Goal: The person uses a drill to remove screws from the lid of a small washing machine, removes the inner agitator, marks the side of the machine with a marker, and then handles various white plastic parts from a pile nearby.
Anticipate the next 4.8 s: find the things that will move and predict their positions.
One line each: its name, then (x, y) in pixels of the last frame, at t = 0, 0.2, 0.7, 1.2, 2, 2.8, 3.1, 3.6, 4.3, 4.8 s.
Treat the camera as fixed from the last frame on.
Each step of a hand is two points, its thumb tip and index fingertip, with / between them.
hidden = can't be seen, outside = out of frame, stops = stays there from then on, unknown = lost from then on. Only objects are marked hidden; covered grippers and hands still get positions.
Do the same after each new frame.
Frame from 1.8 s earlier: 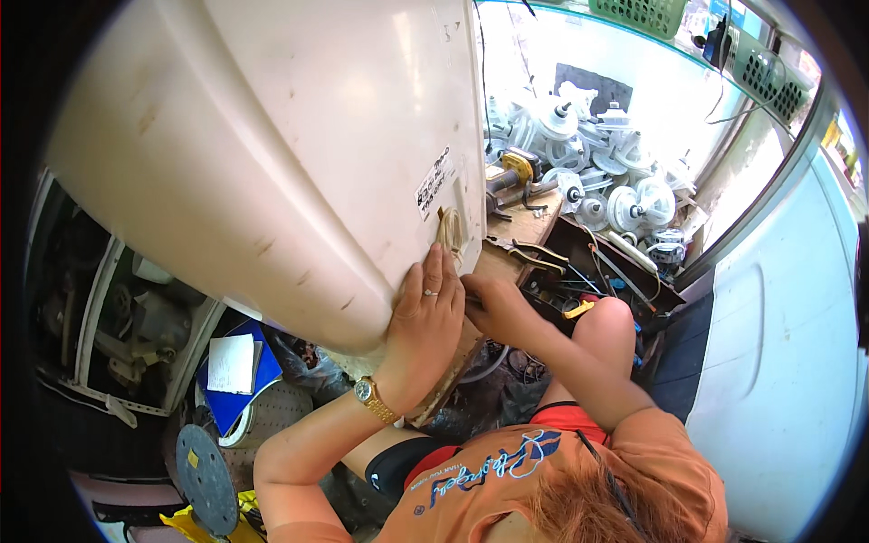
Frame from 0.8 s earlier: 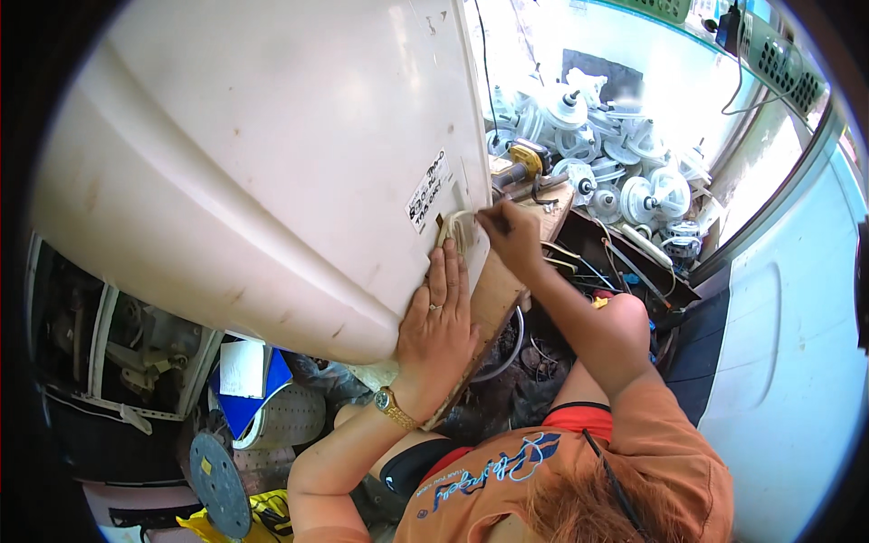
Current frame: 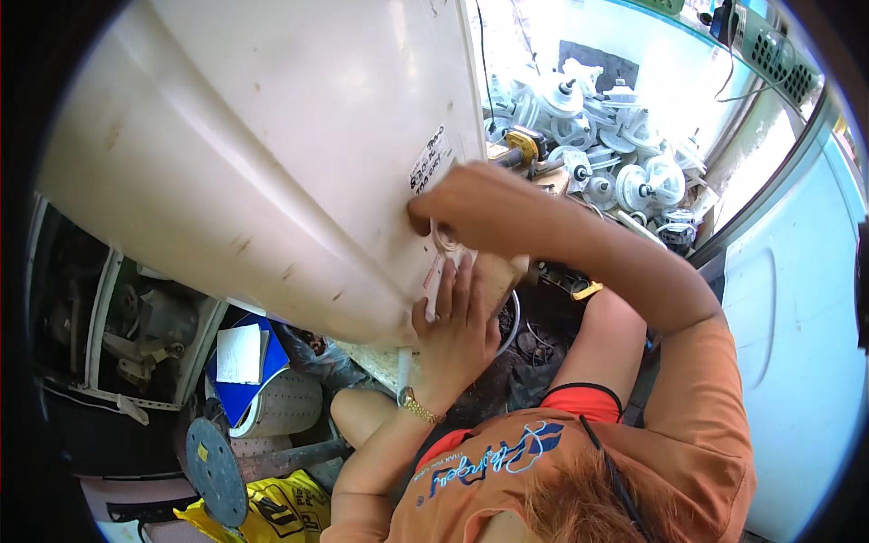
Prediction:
cream power cord with plug: (447, 239) (451, 219) (451, 218) (452, 217) (457, 208) (473, 242) (469, 238) (462, 231) (451, 219) (452, 215)
left hand: (490, 330)/(478, 279) (483, 316)/(457, 257) (493, 322)/(472, 265) (436, 303)/(451, 254) (444, 271)/(459, 237) (456, 252)/(467, 213) (453, 249)/(463, 214) (458, 246)/(471, 213) (448, 300)/(460, 257) (462, 259)/(470, 231)
right hand: (446, 235)/(439, 232) (447, 188)/(452, 174) (454, 186)/(455, 173) (458, 188)/(461, 177) (509, 286)/(502, 283) (481, 252)/(481, 248) (456, 285)/(461, 275) (448, 301)/(451, 288) (506, 339)/(499, 322) (502, 241)/(494, 216)

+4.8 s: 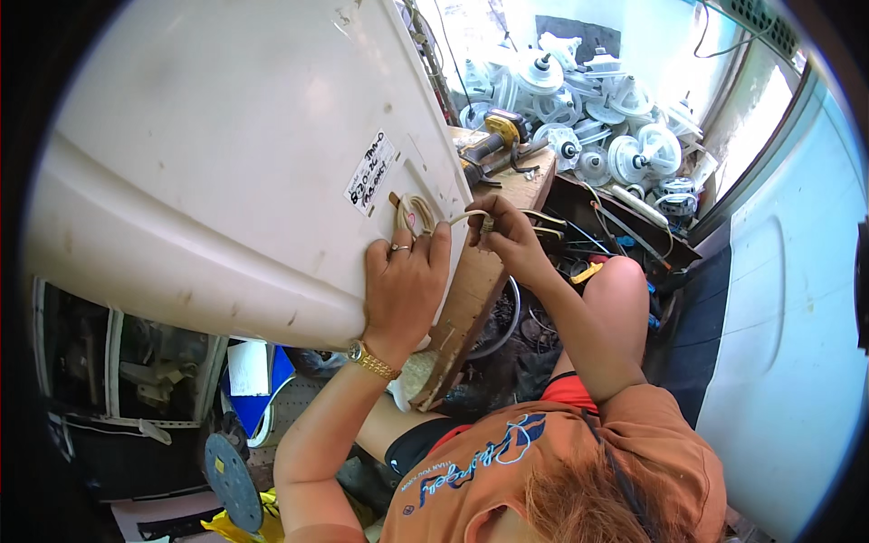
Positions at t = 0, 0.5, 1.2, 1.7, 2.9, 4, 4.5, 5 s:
cream power cord with plug: (420, 217) (415, 219) (418, 213) (419, 213) (420, 228) (424, 235) stops
left hand: (432, 262)/(437, 232) (433, 254)/(443, 225) (429, 263)/(432, 256) (438, 270)/(442, 252) (435, 380)/(429, 359) (462, 324)/(426, 290) (458, 331)/(428, 295) (416, 383)/(404, 366)
right hand: (478, 236)/(466, 211) (449, 236)/(450, 222) (454, 241)/(456, 230) (437, 276)/(440, 259) (462, 350)/(434, 309) (445, 258)/(445, 260) (431, 291)/(441, 265) (435, 286)/(445, 269)

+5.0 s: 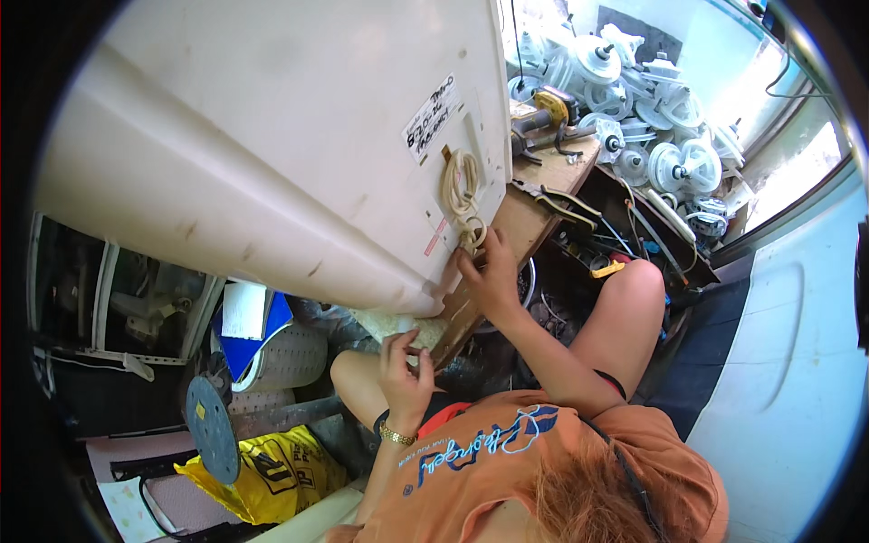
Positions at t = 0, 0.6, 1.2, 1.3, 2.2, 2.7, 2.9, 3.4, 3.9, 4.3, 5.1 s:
cream power cord with plug: (463, 197) (464, 199) (443, 218) (455, 217) (359, 88) hidden hidden hidden hidden hidden hidden
white corrugated drain hose: (405, 327) (375, 335) hidden hidden hidden hidden hidden hidden hidden hidden hidden
left hand: (423, 354)/(414, 334) (352, 367)/(347, 360) (178, 337)/(161, 333) (183, 323)/(164, 311) (88, 452)/(88, 415) unknown
right hand: (461, 254)/(475, 239) (461, 323)/(471, 288) (476, 293)/(465, 280) (473, 286)/(463, 262) (625, 378)/(571, 263) unknown

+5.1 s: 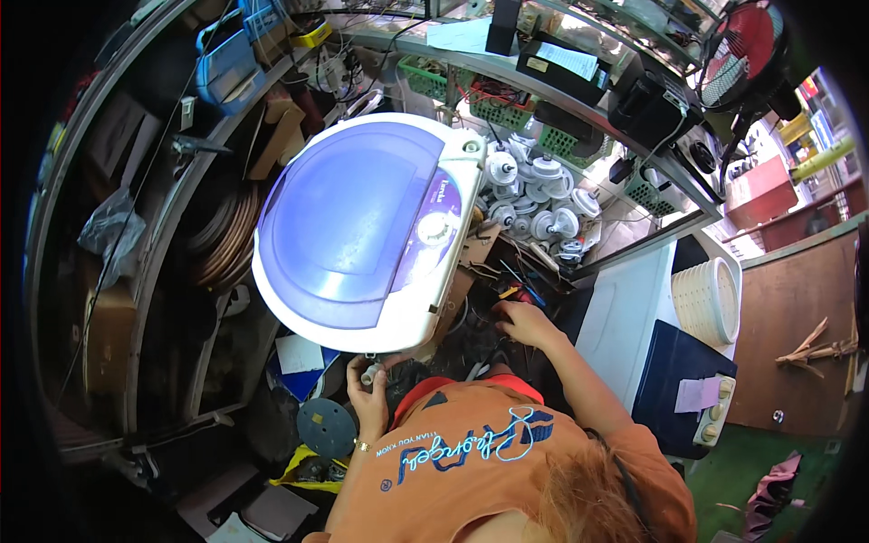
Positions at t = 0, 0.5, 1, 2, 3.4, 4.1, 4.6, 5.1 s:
small white washing machine with purple lid: (369, 233) (369, 233) (369, 233) (390, 281) (527, 423) outside outside outside
white corrugated drain hose: (372, 373) (367, 372) hidden hidden hidden outside outside hidden
left hand: (381, 371)/(368, 360) (374, 366)/(371, 363) (333, 371)/(327, 358) (263, 270)/(285, 262) (502, 276)/(517, 286) outside unknown
right hand: (499, 329)/(496, 312) (516, 318)/(515, 303) (482, 131)/(465, 133) (512, 299)/(505, 289) (601, 493)/(595, 483) outside outside outside

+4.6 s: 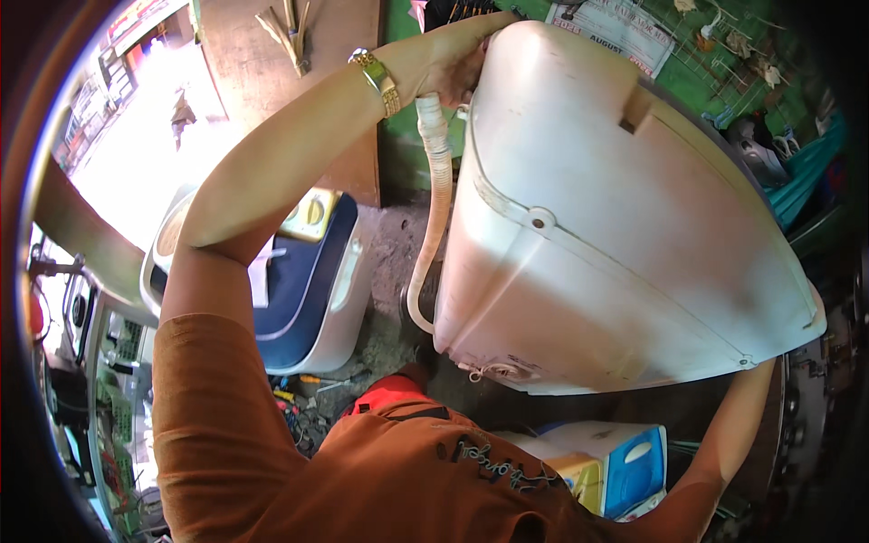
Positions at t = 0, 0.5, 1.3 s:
small white washing machine with purple lid: (604, 231) (512, 114) (414, 140)
left hand: (524, 27)/(537, 64) (416, 24)/(424, 31) (344, 127)/(352, 139)
right hand: (592, 163)/(573, 163) (574, 82)/(559, 87) (463, 128)/(454, 132)

